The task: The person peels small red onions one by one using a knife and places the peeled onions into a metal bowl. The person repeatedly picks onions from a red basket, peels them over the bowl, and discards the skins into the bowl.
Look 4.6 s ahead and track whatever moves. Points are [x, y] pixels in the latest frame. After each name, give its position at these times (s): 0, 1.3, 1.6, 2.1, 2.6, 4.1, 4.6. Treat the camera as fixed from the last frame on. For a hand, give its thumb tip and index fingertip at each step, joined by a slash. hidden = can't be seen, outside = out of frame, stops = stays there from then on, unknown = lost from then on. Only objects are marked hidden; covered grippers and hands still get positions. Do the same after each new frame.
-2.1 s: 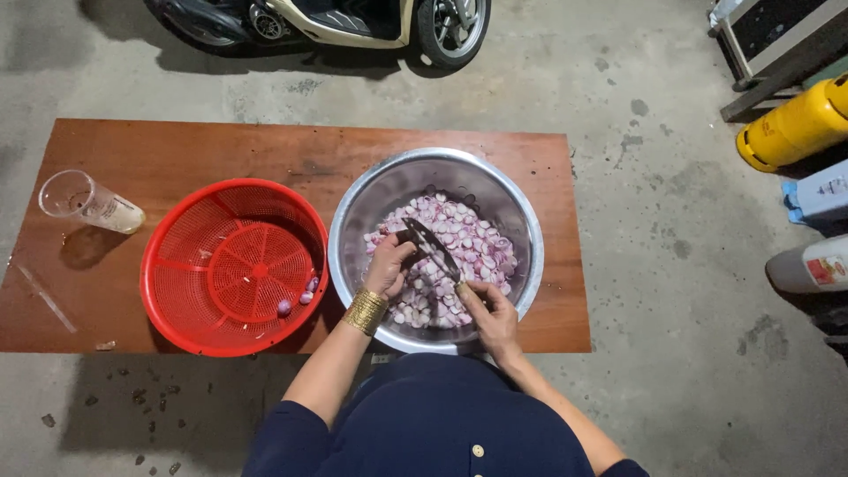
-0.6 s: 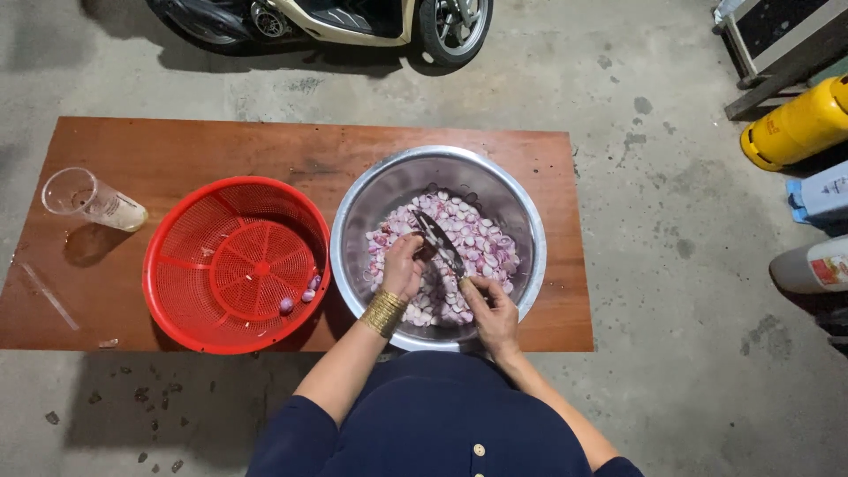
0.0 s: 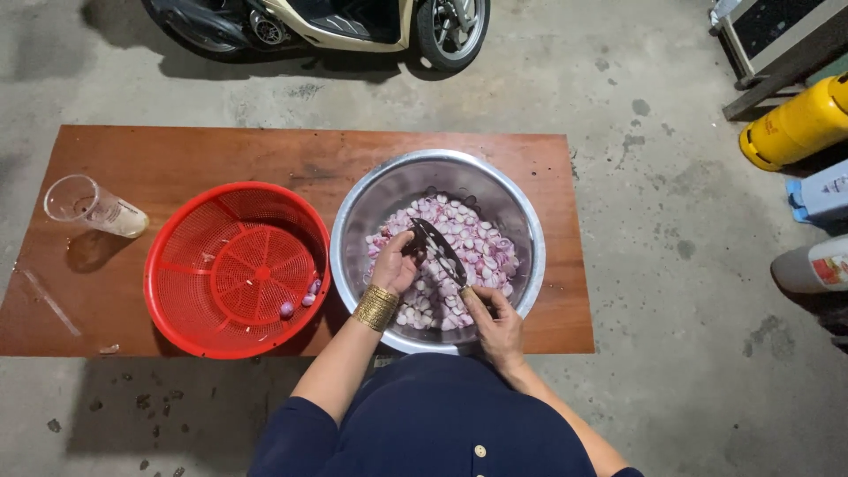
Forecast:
dark-bladed slicing knife with wooden handle: [447, 260] [448, 256] [446, 258] [450, 253] [447, 259] [458, 261] [496, 267]
round peeled red onion: [286, 310] [286, 310] [286, 310] [286, 310] [286, 310] [286, 310] [317, 285]
left hand: [413, 234]/[412, 231] [423, 238]/[420, 236] [418, 236]/[417, 236] [429, 239]/[424, 237] [425, 238]/[422, 237] [445, 266]/[442, 252] [292, 267]/[286, 264]
right hand: [466, 298]/[471, 286] [467, 294]/[472, 284] [467, 294]/[470, 285] [471, 290]/[474, 281] [471, 298]/[475, 287] [478, 295]/[500, 267] [511, 298]/[523, 290]

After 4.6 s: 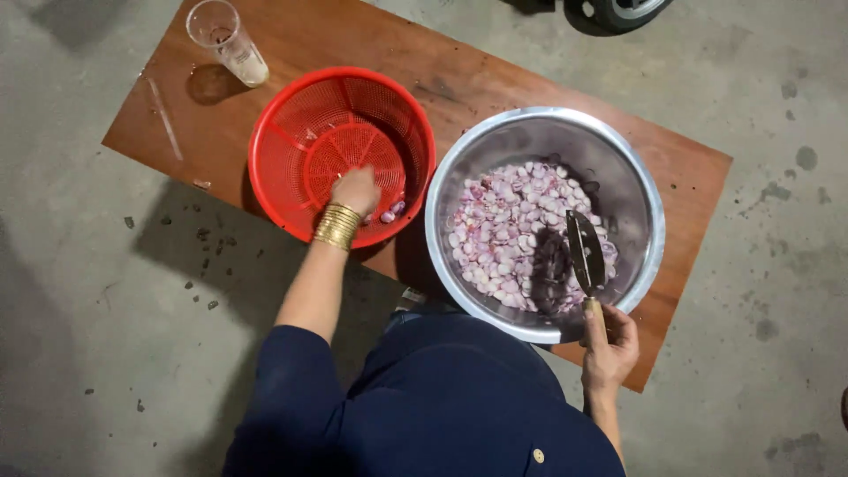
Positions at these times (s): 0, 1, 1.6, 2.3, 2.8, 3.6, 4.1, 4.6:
dark-bladed slicing knife with wooden handle: [588, 272] [564, 246] [547, 227] [550, 237] [550, 235] [538, 246] [543, 242] [546, 233]
round peeled red onion: [416, 210] [516, 184] [520, 216] [516, 209] [528, 221] [497, 208] [502, 208] [515, 216]
left hand: [382, 180]/[377, 174] [496, 178]/[513, 172] [516, 206]/[516, 210] [527, 216]/[529, 207] [524, 220]/[522, 209] [507, 206]/[512, 195] [506, 205]/[509, 196] [519, 214]/[517, 209]
right hand: [590, 309]/[606, 307] [574, 301]/[578, 293] [551, 274]/[562, 266] [551, 282]/[562, 274] [546, 276]/[554, 270] [541, 284]/[549, 278] [546, 282]/[551, 278] [551, 272]/[557, 267]

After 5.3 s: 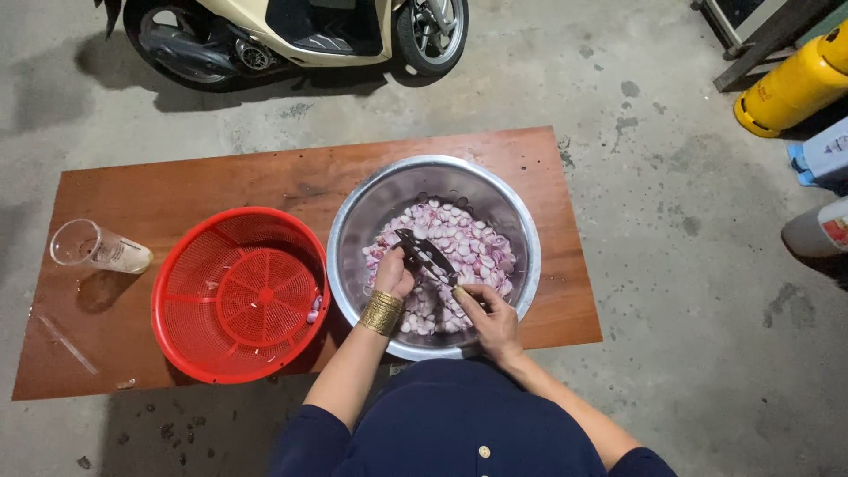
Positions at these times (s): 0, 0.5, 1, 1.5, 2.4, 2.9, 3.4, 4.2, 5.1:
dark-bladed slicing knife with wooden handle: [437, 264] [442, 253] [447, 249] [447, 261] [450, 254] [448, 256] [448, 260] [465, 258] [467, 255]
round peeled red onion: [401, 254] [417, 251] [428, 252] [414, 250] [431, 254] [431, 247] [416, 243] hidden hidden
pair of small peeled red onions: [314, 311] [314, 311] [314, 311] [314, 311] [314, 311] [314, 311] [314, 311] [314, 311] [317, 288]
left hand: [404, 249]/[406, 247] [418, 245]/[418, 246] [428, 247]/[428, 246] [416, 248]/[414, 246] [433, 252]/[431, 251] [435, 249]/[426, 239] [423, 243]/[416, 236] [405, 263]/[405, 255] [330, 296]/[322, 276]
right hand: [457, 293]/[462, 284] [463, 282]/[468, 275] [464, 278]/[470, 271] [467, 289]/[472, 281] [469, 283]/[475, 273] [472, 282]/[474, 275] [469, 289]/[473, 280] [483, 287]/[490, 277] [484, 285]/[491, 272]

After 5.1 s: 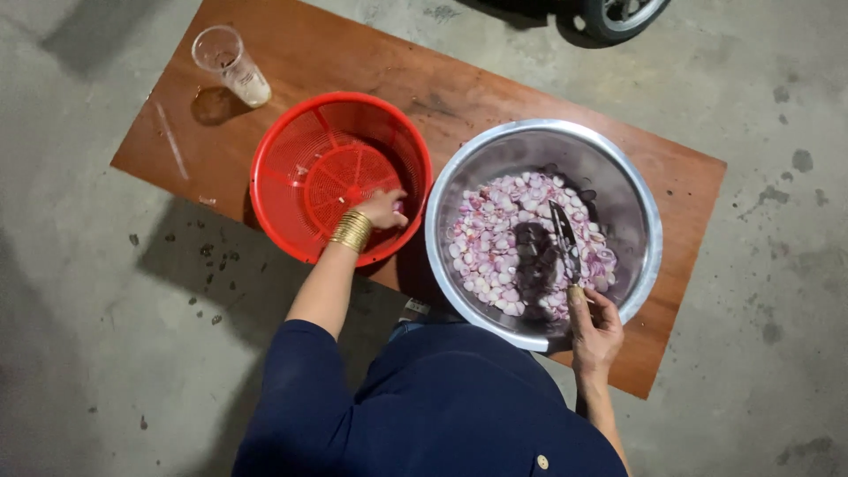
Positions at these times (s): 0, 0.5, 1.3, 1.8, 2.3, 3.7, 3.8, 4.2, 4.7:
dark-bladed slicing knife with wooden handle: [568, 257] [566, 256] [574, 260] [576, 269] [550, 263] [540, 264] [555, 248] stops
pair of small peeled red onions: [398, 207] [421, 190] [502, 258] [515, 250] [526, 244] [507, 245] [526, 256] [522, 253] [519, 249]
left hand: [404, 220]/[404, 197] [433, 195]/[426, 180] [514, 238]/[518, 252] [516, 239]/[513, 227] [522, 238]/[524, 232] [515, 235]/[519, 231] [525, 247]/[526, 245] [522, 246]/[522, 242] [522, 241]/[521, 237]
right hand: [570, 295]/[584, 286] [576, 293]/[585, 289] [583, 300]/[592, 295] [583, 303]/[595, 297] [559, 311]/[570, 301] [545, 306]/[552, 299] [554, 294]/[558, 290] stops

